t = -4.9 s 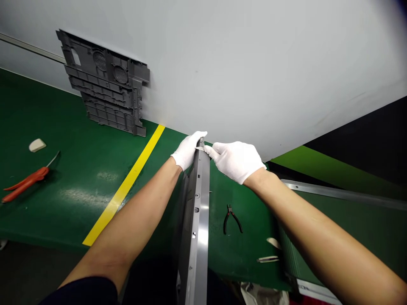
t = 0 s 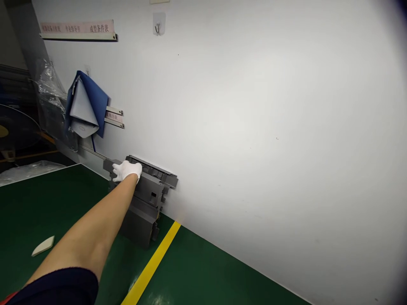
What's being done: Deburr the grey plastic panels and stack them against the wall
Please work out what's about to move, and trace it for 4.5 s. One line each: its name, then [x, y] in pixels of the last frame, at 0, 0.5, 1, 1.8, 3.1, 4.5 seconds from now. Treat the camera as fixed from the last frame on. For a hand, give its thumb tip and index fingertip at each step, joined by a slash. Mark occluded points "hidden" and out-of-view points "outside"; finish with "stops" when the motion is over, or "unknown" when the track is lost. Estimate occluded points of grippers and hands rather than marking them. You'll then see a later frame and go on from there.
left hand: [138, 163]/[129, 165] outside/[166, 300] unknown

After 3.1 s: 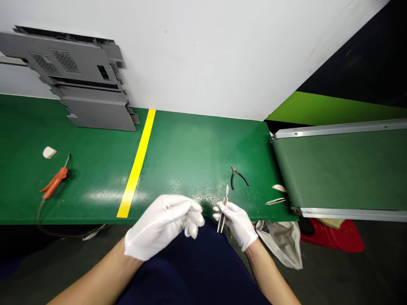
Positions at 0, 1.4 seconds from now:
silver utility knife: [223, 209] [217, 217]
left hand: [193, 203]/[201, 216] [121, 232]/[120, 227]
right hand: [219, 205]/[217, 204] [212, 215]/[211, 213]

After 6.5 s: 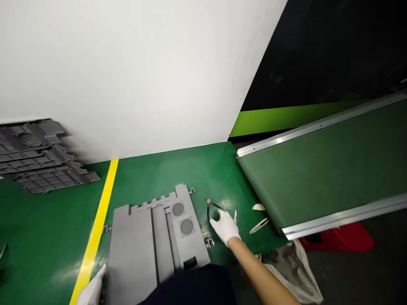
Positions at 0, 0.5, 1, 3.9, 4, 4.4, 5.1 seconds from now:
grey plastic panel: [156, 246] [158, 237] [159, 230] [168, 223] [170, 222] [181, 229] [171, 226]
black-handled cutting pliers: [213, 208] [218, 210] [228, 266] hidden [216, 245] [223, 242] [200, 194]
right hand: [212, 220]/[216, 214] [218, 217]/[218, 217] [223, 278]/[220, 266] unknown

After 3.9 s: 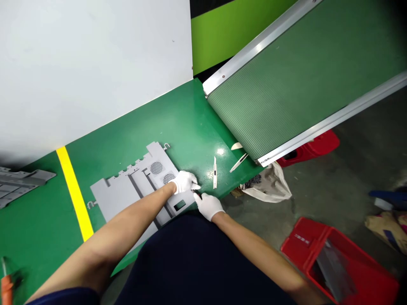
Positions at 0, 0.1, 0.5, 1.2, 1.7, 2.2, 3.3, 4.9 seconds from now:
black-handled cutting pliers: hidden [197, 194] [203, 190] [170, 155] [170, 156] [170, 155] [169, 155] [163, 152]
left hand: [203, 185]/[195, 188] [205, 183]/[199, 187] [161, 149]/[160, 153] [141, 144]/[146, 143] [145, 140]/[150, 139] [152, 141]/[155, 142] [174, 148]/[165, 147] [172, 136]/[164, 141]

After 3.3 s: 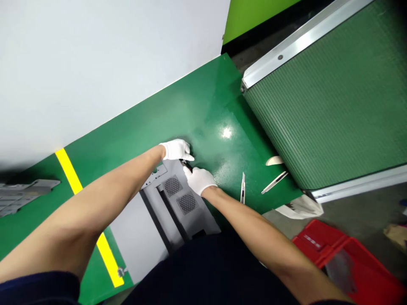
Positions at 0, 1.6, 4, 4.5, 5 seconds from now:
grey plastic panel: [159, 216] [157, 225] hidden hidden [159, 217]
black-handled cutting pliers: [187, 166] [182, 167] [212, 186] [209, 185] [233, 222]
left hand: [195, 162]/[184, 159] [193, 144]/[183, 150] unknown
right hand: [185, 168]/[193, 175] [180, 169]/[189, 179] [231, 197]/[228, 197] [217, 189]/[215, 182] [227, 224]/[232, 227]

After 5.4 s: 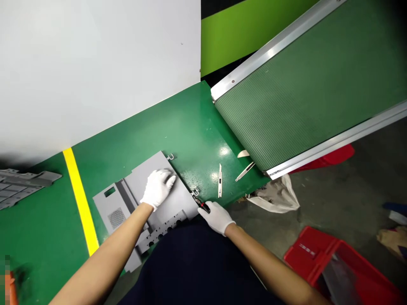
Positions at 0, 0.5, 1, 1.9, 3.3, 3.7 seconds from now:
left hand: [175, 177]/[173, 177] [192, 175]/[188, 181] [192, 176]/[189, 182] [196, 182]/[185, 188] [204, 192]/[198, 192] [169, 155]/[169, 158]
right hand: [200, 208]/[205, 210] [198, 206]/[203, 210] [198, 205]/[203, 210] [196, 200]/[202, 207] unknown

